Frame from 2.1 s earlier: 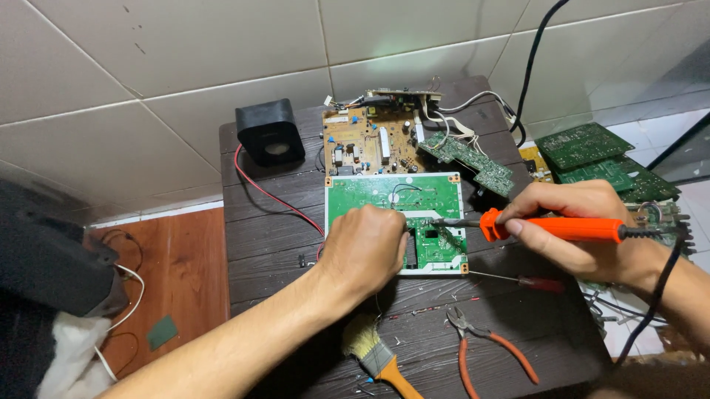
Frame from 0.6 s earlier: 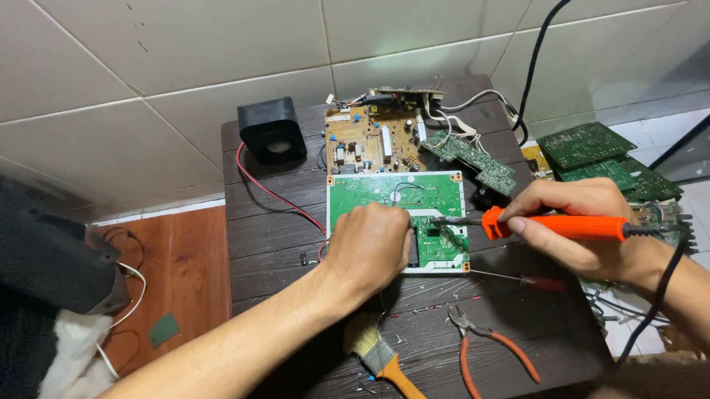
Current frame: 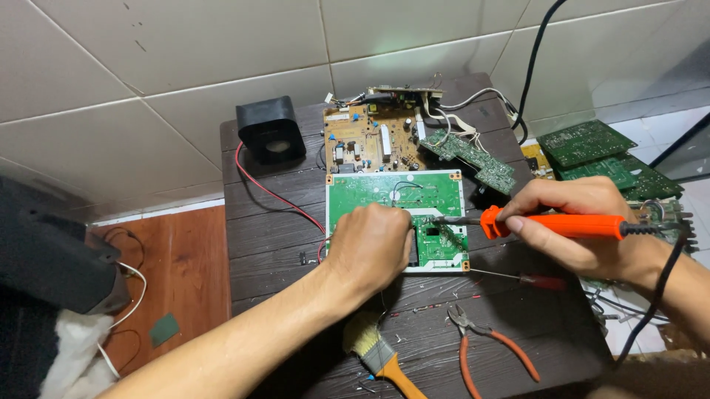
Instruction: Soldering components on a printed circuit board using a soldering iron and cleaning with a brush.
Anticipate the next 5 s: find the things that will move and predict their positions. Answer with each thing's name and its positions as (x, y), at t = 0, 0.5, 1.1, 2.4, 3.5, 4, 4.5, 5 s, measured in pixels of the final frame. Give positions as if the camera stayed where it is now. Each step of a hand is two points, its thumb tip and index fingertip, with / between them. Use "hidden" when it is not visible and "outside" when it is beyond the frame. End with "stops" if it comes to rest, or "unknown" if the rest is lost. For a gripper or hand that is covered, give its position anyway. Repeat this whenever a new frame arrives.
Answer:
orange soldering iron: (539, 225) (539, 224) (569, 210) (571, 268) (580, 246) (580, 231) (572, 233) (571, 232)
thin solder wire: (384, 299) (386, 298) (332, 307) (283, 334) (292, 318) stops
left hand: (401, 228)/(389, 242) (407, 226)/(393, 241) (363, 245)/(356, 251) (278, 325)/(273, 331) (316, 264)/(314, 269) (317, 278)/(311, 288) stops
right hand: (514, 222)/(509, 224) (513, 219)/(510, 222) (545, 206)/(535, 205) (554, 264)/(533, 250) (555, 243)/(543, 243) (561, 227)/(547, 226) (552, 228)/(539, 231) (549, 226)/(538, 228)

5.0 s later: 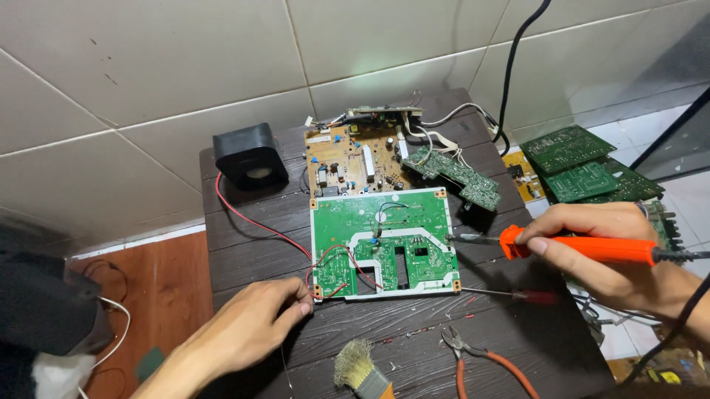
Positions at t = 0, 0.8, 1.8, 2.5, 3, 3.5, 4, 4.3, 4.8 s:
orange soldering iron: (557, 246) (558, 245) (557, 246) (550, 246) (548, 244) (547, 247) (572, 240) (563, 233) (539, 239)
thin solder wire: (282, 350) (282, 352) (284, 352) (285, 352) (285, 351) (284, 353) (287, 356) (304, 351) (337, 340)
left hand: (309, 304)/(301, 314) (308, 304)/(300, 315) (309, 305)/(303, 314) (309, 305)/(302, 314) (310, 304)/(301, 313) (309, 305)/(301, 314) (311, 316)/(304, 325) (337, 323)/(333, 327) (361, 273)/(363, 278)
right hand: (535, 241)/(524, 243) (538, 240)/(528, 243) (535, 241)/(528, 243) (529, 242)/(521, 244) (528, 240)/(519, 248) (525, 244)/(518, 253) (553, 230)/(543, 239) (543, 245)/(536, 228) (523, 255)/(511, 231)

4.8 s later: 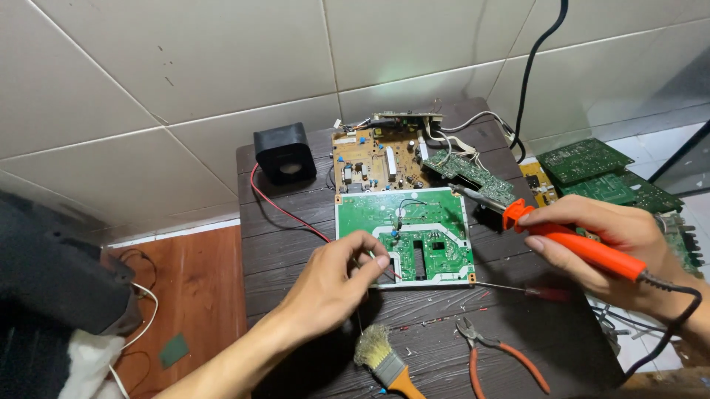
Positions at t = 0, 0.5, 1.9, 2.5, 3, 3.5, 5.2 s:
orange soldering iron: (551, 232) (543, 233) (530, 209) (522, 217) (533, 223) (562, 237) (609, 278)
thin solder wire: (359, 318) (313, 324) (408, 299) hidden hidden hidden hidden
left hand: (384, 258)/(384, 264) (380, 231)/(380, 224) (395, 284)/(389, 306) (401, 395)/(396, 379) outside outside unknown
right hand: (535, 246)/(525, 224) (528, 250)/(513, 230) (506, 225)/(496, 206) (503, 231)/(493, 213) (512, 238)/(502, 218) (537, 252)/(527, 232) (572, 305)/(567, 275)

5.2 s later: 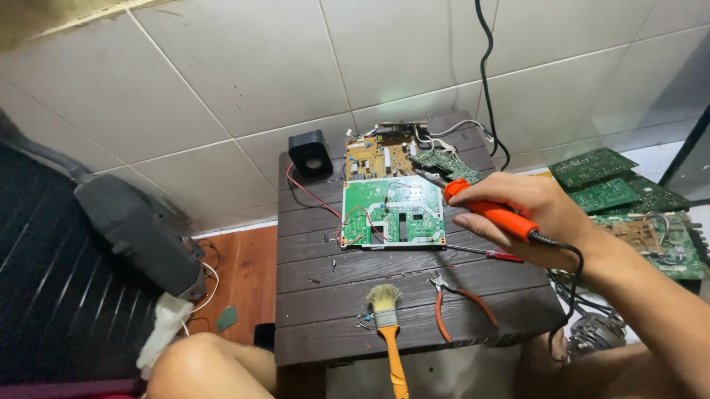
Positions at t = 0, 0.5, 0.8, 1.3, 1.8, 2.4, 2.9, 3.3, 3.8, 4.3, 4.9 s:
orange-handled brush: (388, 329) (388, 329) (388, 329) (392, 327) (368, 302) (374, 297) stops

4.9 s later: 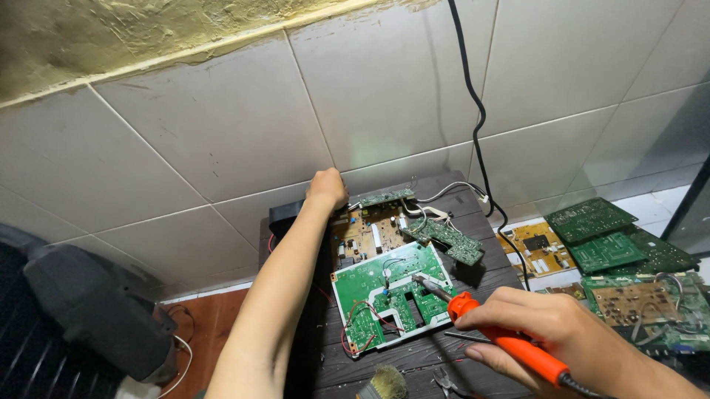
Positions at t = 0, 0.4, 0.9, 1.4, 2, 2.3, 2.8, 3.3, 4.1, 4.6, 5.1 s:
orange soldering iron: (495, 329) (495, 331) (498, 332) (490, 332) (495, 331) (491, 332) (489, 335) (492, 336) (485, 337) (494, 341) (491, 344)
small rectangular green circuit board: (386, 198) (386, 198) (386, 198) (386, 198) (386, 198) (386, 198) (396, 197) (389, 186) (395, 166) (392, 173) (380, 195)
long notched green circuit board: (446, 241) (446, 241) (446, 241) (446, 241) (446, 241) (446, 241) (446, 241) (444, 241) (431, 220) (437, 218) (448, 222)
thin metal rod: hidden hidden (355, 182) (353, 189) hidden hidden hidden hidden hidden hidden (338, 209)
left hand: (342, 191)/(339, 190) (351, 204)/(362, 201) (352, 187)/(362, 181) (351, 175)/(345, 180) (322, 197)/(325, 200) (340, 191)/(344, 193) (398, 212)/(389, 183) (383, 197)/(390, 177) (412, 186)/(390, 150) (403, 189)/(379, 165) (423, 245)/(461, 203)

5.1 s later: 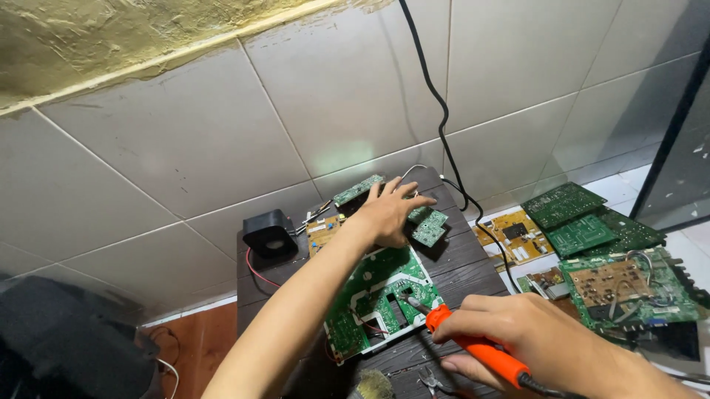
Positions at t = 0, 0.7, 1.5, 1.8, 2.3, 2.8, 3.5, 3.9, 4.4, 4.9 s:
orange soldering iron: (468, 342) (473, 342) (490, 317) (507, 287) (505, 301) (491, 335) (496, 319) (488, 311) (485, 308) (489, 300)
large green circuit board with white border: (379, 301) (379, 301) (379, 301) (371, 303) (360, 318) stops
long notched green circuit board: (424, 221) (415, 190) (430, 220) stops
left hand: (402, 246)/(435, 201) (418, 177)/(405, 182) (380, 287)/(359, 241) (369, 356)/(349, 260) (353, 371)/(344, 269) (366, 379)/(352, 275) stops
right hand: (447, 359)/(436, 342) (452, 357)/(440, 342) (469, 342)/(457, 316) (489, 309)/(476, 288) (500, 314)/(472, 294) (478, 343)/(472, 345) (483, 323)/(480, 331) (474, 314)/(472, 326) (469, 309)/(472, 324) (474, 299)/(476, 314)

